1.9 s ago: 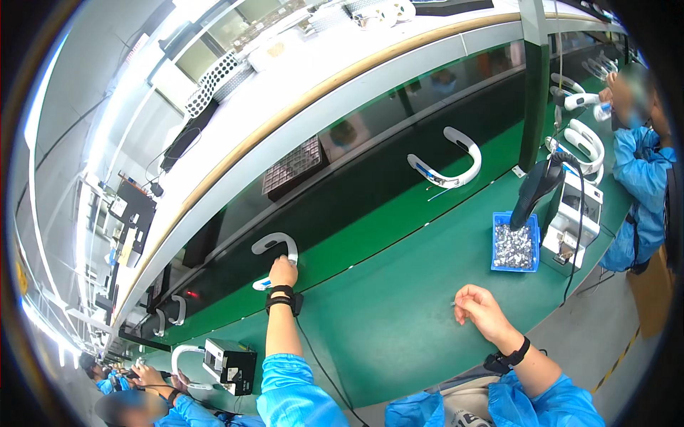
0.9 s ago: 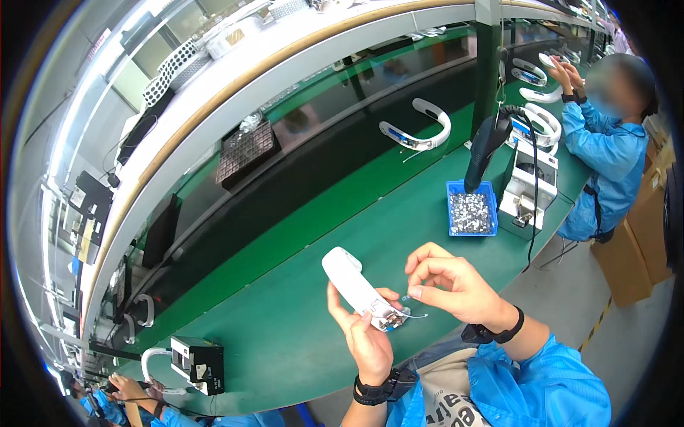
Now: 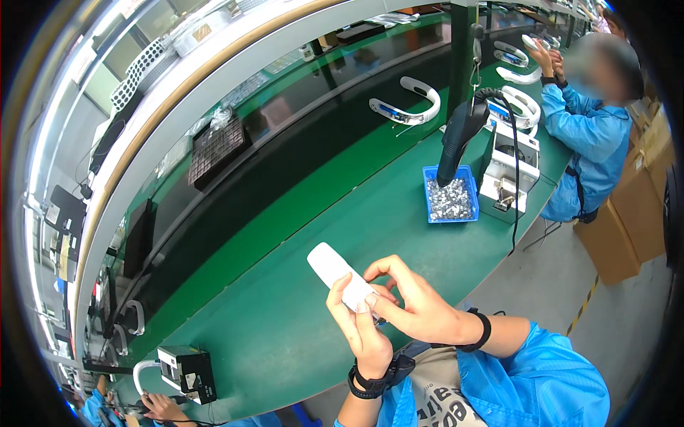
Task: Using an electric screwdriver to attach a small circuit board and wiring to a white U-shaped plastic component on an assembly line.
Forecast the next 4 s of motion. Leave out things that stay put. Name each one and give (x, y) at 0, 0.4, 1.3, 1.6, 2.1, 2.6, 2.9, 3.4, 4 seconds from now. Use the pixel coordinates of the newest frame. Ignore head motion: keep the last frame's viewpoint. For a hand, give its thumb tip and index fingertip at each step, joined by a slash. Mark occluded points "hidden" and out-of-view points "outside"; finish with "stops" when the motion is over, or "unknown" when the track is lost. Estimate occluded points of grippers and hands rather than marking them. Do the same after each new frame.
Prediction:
white U-shaped plastic component: (340, 275) (389, 249) (406, 237) (407, 236) (406, 237) (410, 241) (411, 238) (443, 291) (447, 294)
dark electric screwdriver: (457, 139) (457, 139) (457, 139) (482, 148) (535, 157) (545, 176) (567, 185) (557, 205) (543, 215)
left hand: (362, 301)/(346, 274) (403, 286)/(395, 258) (418, 268)/(410, 244) (417, 267)/(410, 243) (418, 275)/(407, 250) (422, 274)/(413, 248) (425, 271)/(417, 243) (425, 274)/(421, 250) (433, 270)/(429, 247)
right hand: (374, 300)/(375, 277) (411, 287)/(413, 254) (467, 173)/(488, 130) (472, 142)/(464, 127) (518, 152)/(521, 146) (545, 167)/(528, 157) (619, 182)/(523, 178) (621, 193)/(462, 221) (590, 232)/(469, 221)

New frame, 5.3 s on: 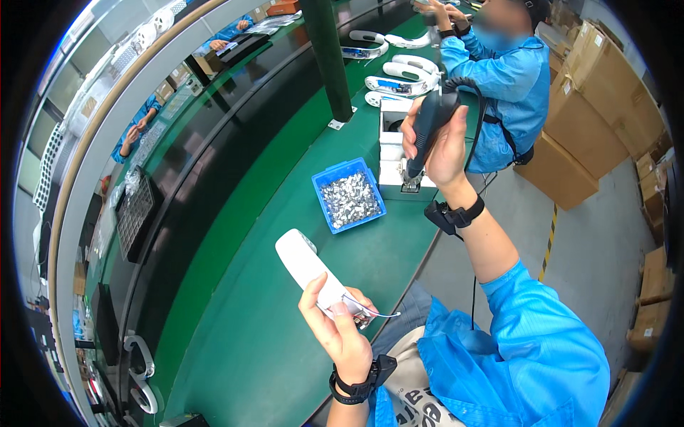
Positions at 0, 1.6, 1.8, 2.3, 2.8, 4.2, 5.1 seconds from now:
white U-shaped plastic component: (310, 269) (323, 254) (321, 254) (319, 253) (314, 257) (362, 322) (239, 199)
dark electric screwdriver: (430, 128) (481, 235) (454, 252) (444, 275) (444, 288) (349, 253) (385, 198)
left hand: (336, 300)/(321, 275) (365, 286)/(344, 262) (365, 288)/(343, 264) (363, 288)/(346, 263) (357, 294)/(339, 266) (356, 290)/(305, 272) (229, 239)/(217, 222)
right hand: (472, 106)/(410, 115) (581, 186)/(473, 206) (573, 235)/(428, 245) (564, 257)/(401, 273) (570, 266)/(435, 270) (433, 233)/(295, 263) (397, 219)/(359, 205)

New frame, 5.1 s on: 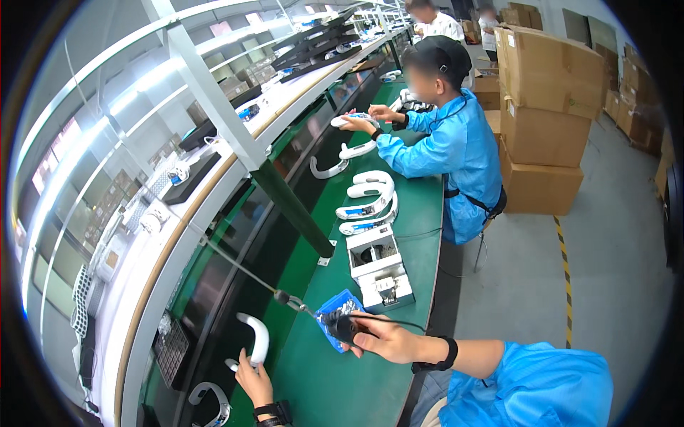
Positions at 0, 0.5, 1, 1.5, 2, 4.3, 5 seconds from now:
white U-shaped plastic component: (260, 339) (288, 323) stops
dark electric screwdriver: (344, 327) (331, 309) (297, 305) stops
white U-shaped plastic component: (221, 400) (221, 400) (221, 400) (221, 400) (221, 400) (224, 340) (183, 425)
small metal clip: hidden hidden hidden hidden (339, 341) hidden (302, 406)
left hand: (261, 366)/(249, 355) (300, 402)/(295, 392) (311, 403)/(308, 395) (311, 413)/(308, 405) (310, 418)/(309, 410) (230, 349)/(231, 348) (306, 412)/(261, 411)
right hand: (357, 337)/(336, 332) (351, 344)/(354, 335) (355, 333)/(352, 329) (341, 331)/(340, 324) (339, 344)/(341, 338) (316, 392)/(320, 395) (303, 401)/(307, 402)

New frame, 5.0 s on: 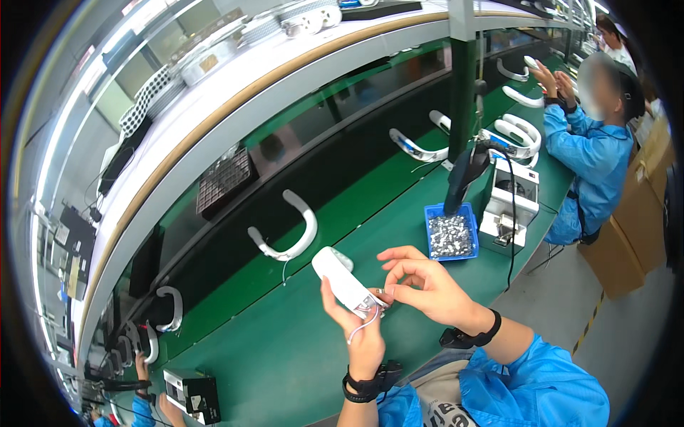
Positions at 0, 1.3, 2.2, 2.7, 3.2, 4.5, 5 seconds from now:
dark electric screwdriver: (465, 177) (465, 177) (534, 192) (534, 206) (492, 238) (470, 240) (508, 233)
white U-shaped plastic component: (342, 280) (364, 283) (403, 267) (394, 272) (376, 260) (419, 314) (394, 267)
left hand: (377, 300)/(324, 276) (372, 315)/(358, 289) (400, 304)/(390, 278) (393, 304)/(384, 280) (395, 306)/(385, 285) (396, 304)/(392, 280) (398, 301)/(390, 274)
right hand: (390, 287)/(389, 290) (465, 210)/(484, 170) (558, 194)/(508, 193) (584, 193)/(509, 203) (557, 219)/(392, 269) (543, 248)/(412, 272) (575, 224)/(454, 243)

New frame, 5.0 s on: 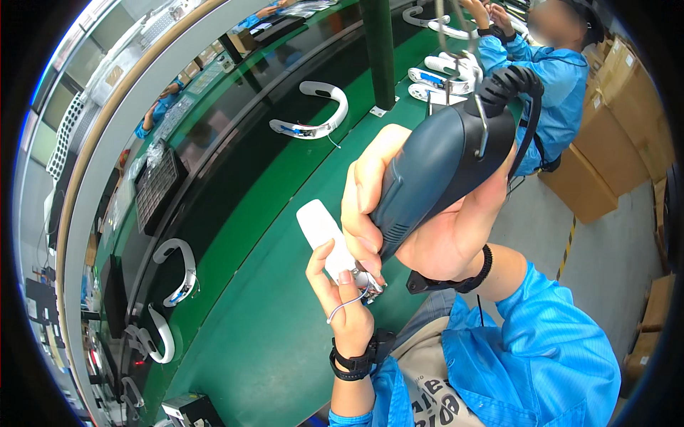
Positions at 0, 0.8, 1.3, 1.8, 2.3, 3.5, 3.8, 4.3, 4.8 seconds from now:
dark electric screwdriver: (438, 171) (432, 157) (457, 175) (452, 159) (480, 128) (476, 104) (485, 101) (483, 75) (472, 107)
white U-shaped plastic component: (325, 235) (318, 231) (314, 227) (318, 229) (327, 225) (339, 204) (341, 202) (340, 195) (342, 184)
left hand: (345, 269)/(328, 241) (342, 266)/(319, 243) (342, 264)/(313, 242) (335, 264)/(316, 237) (342, 257)/(331, 237) (360, 236)/(348, 215) (361, 232)/(349, 212) (363, 228)/(355, 211) (378, 219)/(354, 202)
right hand: (539, 147)/(372, 197) (527, 138)/(365, 185) (557, 153)/(365, 213) (545, 146)/(386, 184) (568, 121)/(426, 137) (506, 95)/(455, 108) (522, 89)/(464, 103) (556, 61)/(411, 98) (514, 102)/(408, 150)

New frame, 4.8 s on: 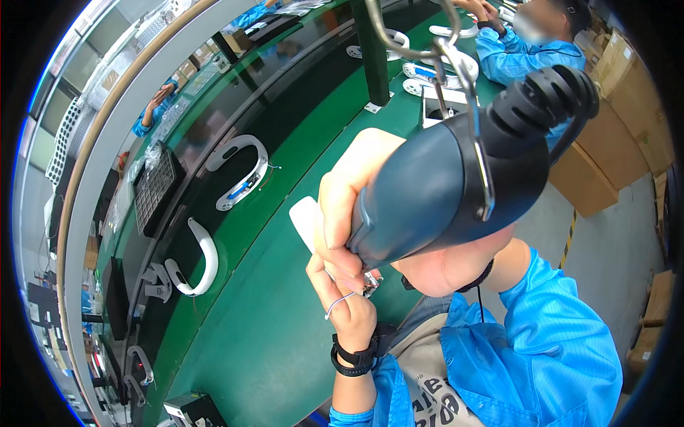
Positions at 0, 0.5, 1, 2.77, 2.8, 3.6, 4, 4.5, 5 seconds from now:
dark electric screwdriver: (438, 192) (463, 223) (453, 227) (445, 254) (444, 254) (317, 214) stops
white U-shaped plastic component: (309, 225) (317, 222) (315, 228) (313, 263) (312, 263) (255, 320) (274, 320) (274, 330) (237, 371)
white U-shaped plastic component: (262, 161) (262, 161) (262, 161) (262, 161) (262, 161) (262, 161) (262, 161) (264, 165) (156, 408)
left hand: (344, 266)/(322, 244) (352, 264)/(330, 245) (353, 263)/(320, 246) (330, 290)/(324, 271) (330, 291)/(324, 271) (271, 349)/(268, 333) (289, 349)/(283, 336) (294, 359)/(287, 347) (259, 395)/(250, 382)
right hand: (505, 196)/(334, 256) (457, 245)/(370, 267) (436, 254)/(360, 282) (525, 198)/(422, 227) (525, 198)/(422, 226) (457, 307)/(459, 307) (356, 131)/(342, 112) (324, 130)/(327, 120) (286, 258)/(283, 251)

